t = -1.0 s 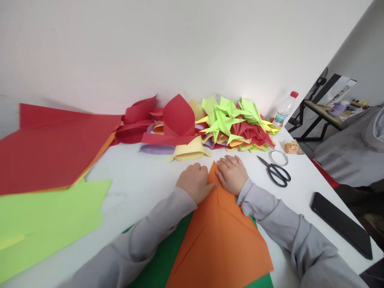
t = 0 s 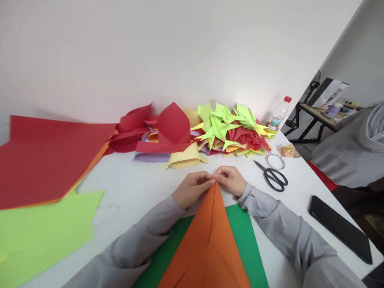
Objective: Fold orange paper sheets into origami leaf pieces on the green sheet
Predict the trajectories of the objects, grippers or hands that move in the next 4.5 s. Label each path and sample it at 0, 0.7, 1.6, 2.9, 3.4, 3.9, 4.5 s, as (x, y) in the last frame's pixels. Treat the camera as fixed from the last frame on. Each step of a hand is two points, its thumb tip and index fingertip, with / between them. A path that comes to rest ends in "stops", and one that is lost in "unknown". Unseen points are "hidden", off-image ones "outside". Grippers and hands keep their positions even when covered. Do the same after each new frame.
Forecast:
folded orange paper sheet: (209, 248) (208, 248) (208, 246) (209, 244) (208, 246) (203, 246) (202, 234)
left hand: (218, 181)/(214, 186) (217, 181)/(212, 185) (215, 183)/(211, 186) (212, 188)/(207, 189) (203, 203)/(195, 205) (184, 217)/(176, 219) (166, 218)/(160, 219)
right hand: (211, 175)/(217, 180) (214, 173)/(216, 182) (214, 173)/(220, 177) (226, 162)/(230, 167) (226, 162)/(229, 166) (230, 158)/(233, 163) (237, 154)/(239, 159)

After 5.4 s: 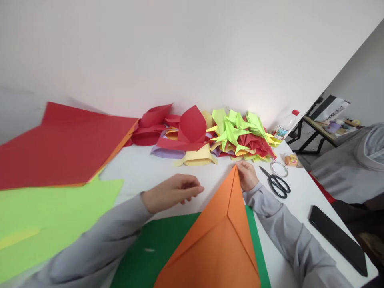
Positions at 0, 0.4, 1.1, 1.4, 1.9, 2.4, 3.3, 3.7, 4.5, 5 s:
folded orange paper sheet: (219, 244) (213, 238) (206, 219) (207, 214) (203, 219) (206, 221) (206, 220) (205, 220) (202, 218) (204, 233)
left hand: (206, 192)/(197, 197) (224, 180)/(218, 185) (216, 170)/(210, 180) (217, 172)/(212, 183) (218, 170)/(211, 181) (221, 168)/(218, 178) (221, 166)/(218, 178) (220, 165)/(216, 177) (210, 175)/(203, 187) (206, 193)/(198, 204)
right hand: (236, 162)/(237, 167) (222, 167)/(223, 174) (210, 163)/(216, 171) (219, 170)/(219, 178) (217, 165)/(223, 177) (221, 166)/(223, 174) (223, 165)/(224, 173) (222, 165)/(224, 172) (235, 156)/(235, 162) (239, 162)/(240, 168)

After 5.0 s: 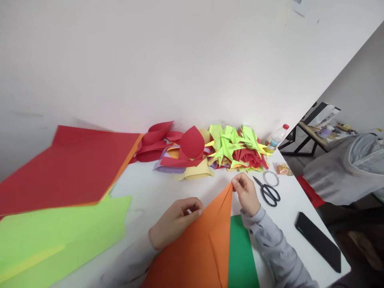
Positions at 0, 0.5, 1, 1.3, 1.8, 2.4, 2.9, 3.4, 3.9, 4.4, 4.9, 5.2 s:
folded orange paper sheet: (203, 245) (206, 246) (211, 238) (213, 238) (214, 250) (205, 264) (204, 263) (201, 262) (196, 262) (197, 261) (191, 254) (184, 246)
left hand: (204, 211)/(198, 219) (197, 220)/(191, 227) (185, 221)/(179, 229) (183, 222)/(177, 232) (183, 220)/(176, 228) (222, 207)/(215, 216) (221, 202)/(219, 205) (215, 192)/(211, 205) (212, 196)/(208, 204) (209, 191)/(205, 199) (180, 177)/(177, 182) (157, 170)/(154, 172)
right hand: (233, 179)/(234, 184) (240, 176)/(242, 179) (249, 176)/(250, 180) (251, 177)/(252, 182) (245, 181)/(246, 184) (225, 192)/(223, 199) (217, 202)/(219, 205) (215, 204)/(216, 211) (209, 201)/(210, 204) (208, 203)/(211, 206) (209, 218)/(212, 218) (220, 223)/(223, 224)

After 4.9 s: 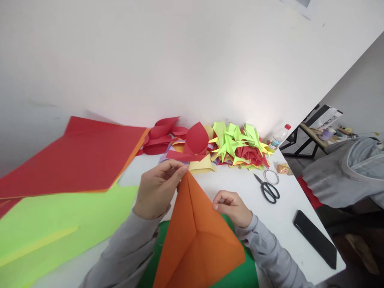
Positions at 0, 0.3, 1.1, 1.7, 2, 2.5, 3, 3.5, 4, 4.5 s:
folded orange paper sheet: (195, 238) (189, 231) (187, 222) (207, 227) (218, 194) (217, 217) (214, 223) (213, 202) (212, 206) (211, 206)
left hand: (187, 167)/(183, 173) (166, 160)/(163, 162) (150, 156)/(145, 158) (192, 167)/(188, 171) (210, 189)/(213, 180) (205, 234)/(213, 234) (196, 246)/(213, 237) (204, 213)/(205, 209) (204, 217)/(203, 209) (201, 220)/(205, 212)
right hand: (212, 208)/(215, 209) (222, 214)/(224, 215) (240, 204)/(242, 208) (224, 204)/(222, 198) (243, 191)/(239, 192) (236, 220)/(225, 215) (229, 241)/(221, 230) (228, 209)/(223, 205) (227, 212)/(223, 204) (227, 213)/(220, 205)

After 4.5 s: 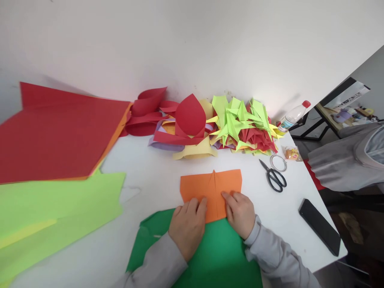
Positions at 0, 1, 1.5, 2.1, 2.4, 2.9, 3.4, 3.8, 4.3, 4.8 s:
left hand: (201, 208)/(205, 199) (190, 202)/(198, 199) (194, 212)/(196, 206) (195, 212)/(195, 204) (196, 213)/(195, 204) (197, 211)/(199, 208) (193, 212)/(197, 217) (193, 212)/(197, 218) (192, 212)/(198, 215) (200, 206)/(201, 207)

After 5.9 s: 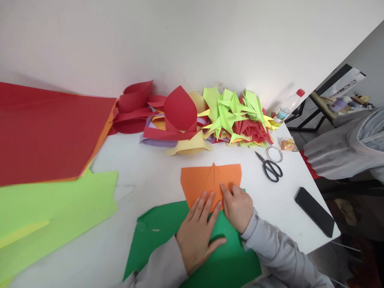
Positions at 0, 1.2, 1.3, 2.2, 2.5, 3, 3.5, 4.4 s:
left hand: (226, 238)/(221, 204) (228, 240)/(227, 206) (228, 239)/(227, 206) (224, 243)/(218, 203) (212, 248)/(213, 209) (193, 239)/(192, 217) (193, 218)/(199, 213) (207, 212)/(211, 210)
right hand: (225, 196)/(223, 182) (230, 202)/(237, 183) (230, 202)/(237, 183) (221, 215)/(216, 209) (215, 218)/(217, 210) (218, 214)/(217, 209) (217, 213)/(215, 204) (213, 207)/(215, 211)

